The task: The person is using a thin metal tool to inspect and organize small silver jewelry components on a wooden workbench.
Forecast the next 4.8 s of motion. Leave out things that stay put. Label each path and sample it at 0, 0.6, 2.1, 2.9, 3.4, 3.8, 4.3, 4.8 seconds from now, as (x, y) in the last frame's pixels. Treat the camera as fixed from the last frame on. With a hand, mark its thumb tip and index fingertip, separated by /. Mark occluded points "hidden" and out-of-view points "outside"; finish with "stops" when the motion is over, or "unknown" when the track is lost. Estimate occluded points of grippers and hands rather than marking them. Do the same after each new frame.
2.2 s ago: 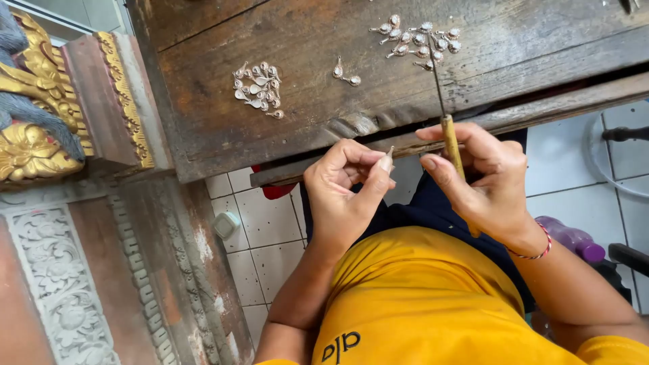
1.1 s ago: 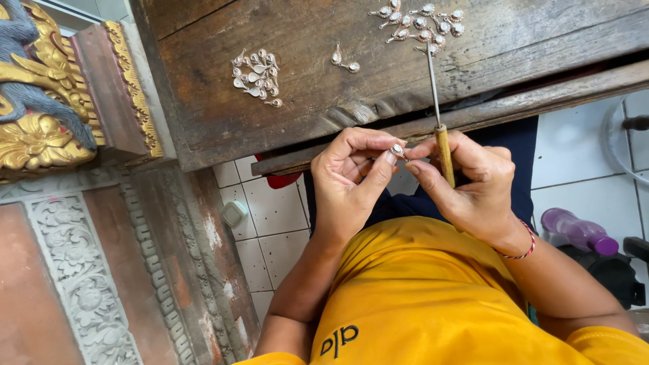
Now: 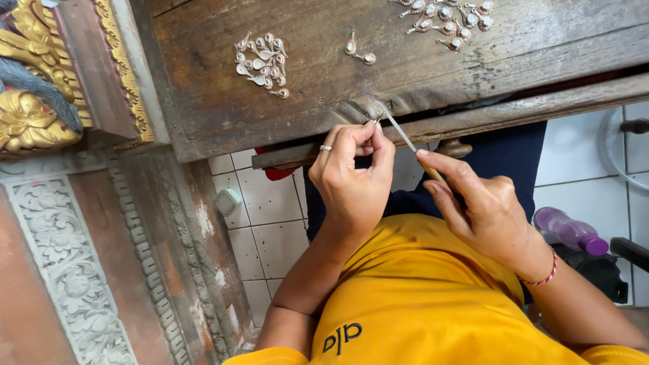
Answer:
thin metal file with wooden handle: (424, 162) (416, 165) (406, 146) (419, 139) (412, 148) (424, 161) (418, 164) (423, 166)
left hand: (372, 126)/(373, 134) (367, 124)/(374, 139) (369, 119)/(371, 145) (368, 128)/(370, 131) (370, 126)/(367, 122) (370, 123)/(375, 134) stops
right hand: (430, 188)/(426, 156) (425, 192)/(415, 161) (428, 166)/(399, 139) (426, 159)/(419, 136) (419, 162)/(408, 139) (427, 184)/(421, 151) (426, 188)/(413, 155) (431, 190)/(419, 158)

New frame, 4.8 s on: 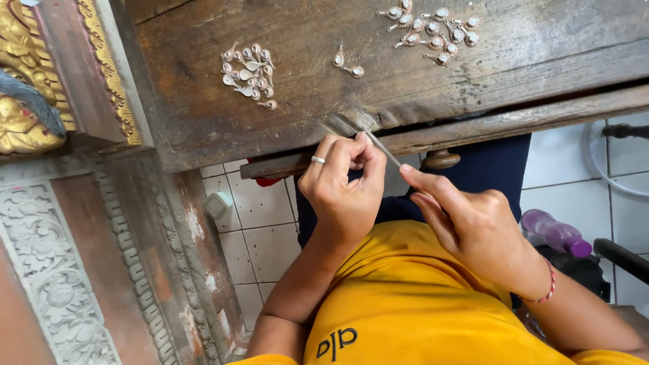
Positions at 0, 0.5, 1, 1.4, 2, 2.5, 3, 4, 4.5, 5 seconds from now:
thin metal file with wooden handle: (412, 178) (415, 178) (420, 129) (408, 155) (417, 167) (405, 150) (405, 177) (411, 179) (422, 174) (387, 128)
small silver jewelry piece: (364, 133) (363, 129) (368, 149) (377, 164) (381, 161) (365, 145) (368, 136) (370, 135) (371, 132) (375, 151)
left hand: (357, 135)/(365, 150) (356, 135)/(363, 156) (364, 155)/(363, 158) (370, 172)/(369, 166) (383, 168)/(387, 163) (360, 148)/(364, 149) (361, 138)/(368, 155) (364, 142)/(371, 160) (367, 142)/(362, 162) (373, 160)/(367, 172)
right hand: (420, 202)/(408, 171) (422, 199)/(406, 172) (403, 155)/(404, 126) (401, 167)/(398, 167) (394, 172)/(395, 172) (395, 171)/(400, 135) (413, 191)/(401, 169) (419, 192)/(406, 170) (430, 189)/(416, 166) (386, 154)/(383, 141)

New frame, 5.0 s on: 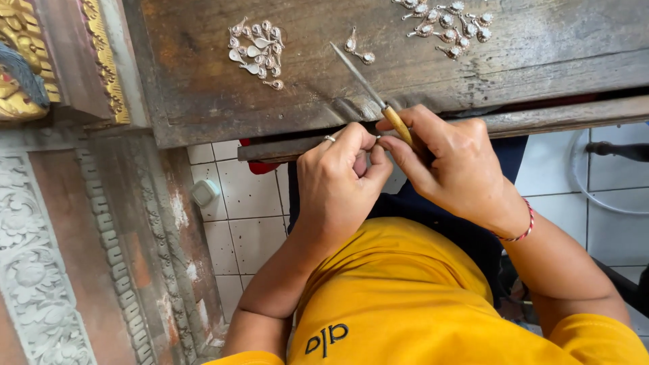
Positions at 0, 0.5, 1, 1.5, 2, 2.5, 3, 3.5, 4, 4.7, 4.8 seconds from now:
thin metal file with wooden handle: (391, 116) (414, 119) (416, 174) (420, 165) (424, 158) (419, 144) (396, 125) (415, 122) (425, 139) (410, 171) (410, 173)
small silver jewelry piece: (377, 138) (374, 128) (377, 122) (374, 124) (374, 121) (372, 116) (372, 120) (380, 141) (374, 124) (378, 118) (379, 119)
left hand: (374, 147)/(368, 159) (374, 136)/(372, 153) (374, 126)/(378, 145) (372, 127)/(372, 148) (373, 126)/(371, 147) (372, 125)/(370, 142) (369, 132)/(363, 144) (376, 148)/(379, 151) (376, 130)/(382, 138) (380, 123)/(384, 137) (380, 123)/(384, 138)
right hand: (388, 142)/(386, 128) (404, 142)/(415, 103) (423, 188)/(414, 164) (431, 179)/(419, 156) (433, 173)/(421, 147) (423, 160)/(410, 134) (401, 145)/(392, 109) (392, 143)/(394, 142) (418, 156)/(430, 115) (415, 185)/(414, 154) (416, 188)/(413, 158)

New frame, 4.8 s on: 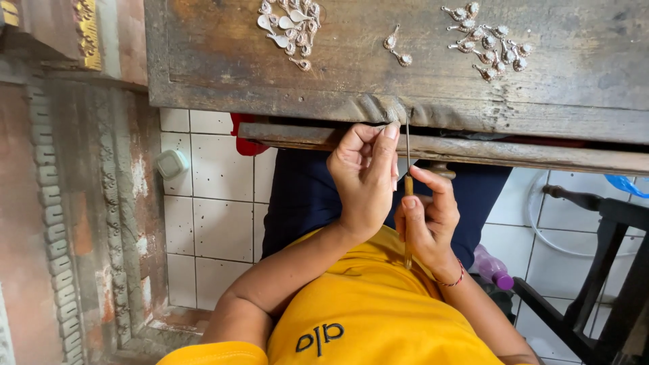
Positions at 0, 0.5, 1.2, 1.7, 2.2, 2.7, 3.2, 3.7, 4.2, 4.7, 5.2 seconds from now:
thin metal file with wooden handle: (409, 184) (403, 174) (423, 153) (418, 146) (414, 148) (445, 168) (420, 179) (425, 189) (413, 166) (416, 148) (413, 163)
left hand: (393, 129)/(394, 145) (389, 132)/(385, 145) (393, 131)/(389, 146) (392, 130)/(390, 145) (390, 130)/(382, 154) (393, 133)/(391, 143) (393, 133)/(391, 151) stops
right hand: (411, 199)/(414, 169) (402, 187)/(406, 162) (428, 167)/(421, 139) (419, 161)/(411, 135) (413, 164)/(404, 133) (446, 184)/(443, 155) (423, 193)/(418, 169) (426, 206)/(420, 175) (409, 176)/(399, 151) (417, 159)/(409, 131) (407, 174)/(404, 148)

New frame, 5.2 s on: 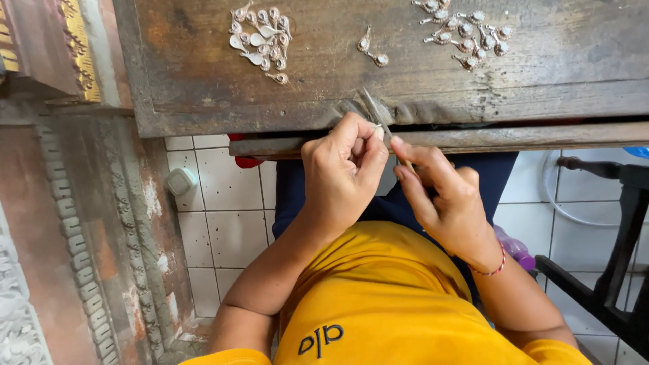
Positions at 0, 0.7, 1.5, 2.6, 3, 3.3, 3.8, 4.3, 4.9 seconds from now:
thin metal file with wooden handle: (404, 160) (417, 176) (411, 177) (448, 154) (458, 157) (449, 162) (420, 160) (417, 171) (433, 173)
small silver jewelry piece: (378, 127) (381, 127) (380, 127) (404, 155) (415, 147) (405, 145) (381, 128) stops
left hand: (373, 133)/(374, 151) (374, 132)/(373, 154) (373, 135)/(370, 154) (397, 157)/(402, 164) (407, 157)/(411, 148) (402, 154)/(399, 145) (381, 133)/(377, 134) (381, 132)/(378, 145) (377, 132)/(372, 146)
right hand: (399, 172)/(392, 146) (422, 193)/(413, 170) (414, 200)/(405, 171) (415, 157)/(415, 151) (419, 154)/(423, 152) (411, 161)/(411, 153) (420, 180)/(421, 148) (418, 189)/(408, 165) (435, 196)/(433, 167)

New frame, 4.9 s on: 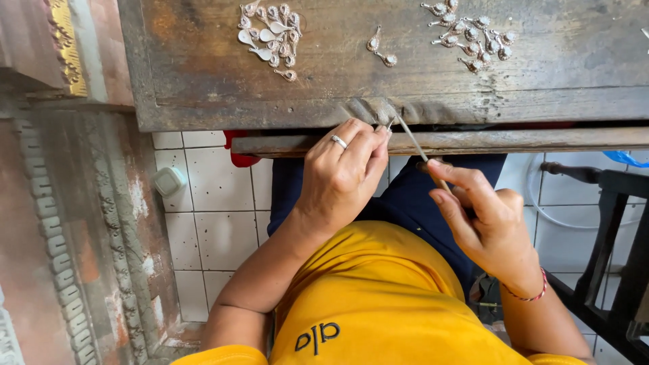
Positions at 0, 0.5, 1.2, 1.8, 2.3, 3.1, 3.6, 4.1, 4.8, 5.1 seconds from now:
thin metal file with wooden handle: (435, 173) (412, 147) (453, 151) (414, 169) (405, 157) (417, 172) (413, 167) (412, 160) (475, 154) (455, 156)
small silver jewelry piece: (388, 127) (387, 128) (384, 130) (384, 131) (385, 129) (386, 127) (387, 131) (388, 128) (401, 165) (406, 176)
left hand: (385, 131)/(380, 145) (384, 131)/(380, 149) (382, 135)/(378, 147) (383, 131)/(377, 157) (384, 128)/(376, 157) (378, 130)/(379, 153) (380, 131)/(375, 159) (383, 128)/(376, 155) (399, 175)/(395, 171) (402, 187)/(400, 185)
right hand: (437, 196)/(435, 167) (413, 169)/(406, 140) (455, 171)/(455, 139) (415, 192)/(412, 164) (413, 174)/(401, 151) (418, 195)/(413, 169) (416, 185)/(406, 161) (416, 176)/(406, 152) (438, 166)/(440, 151) (422, 169)/(419, 158)

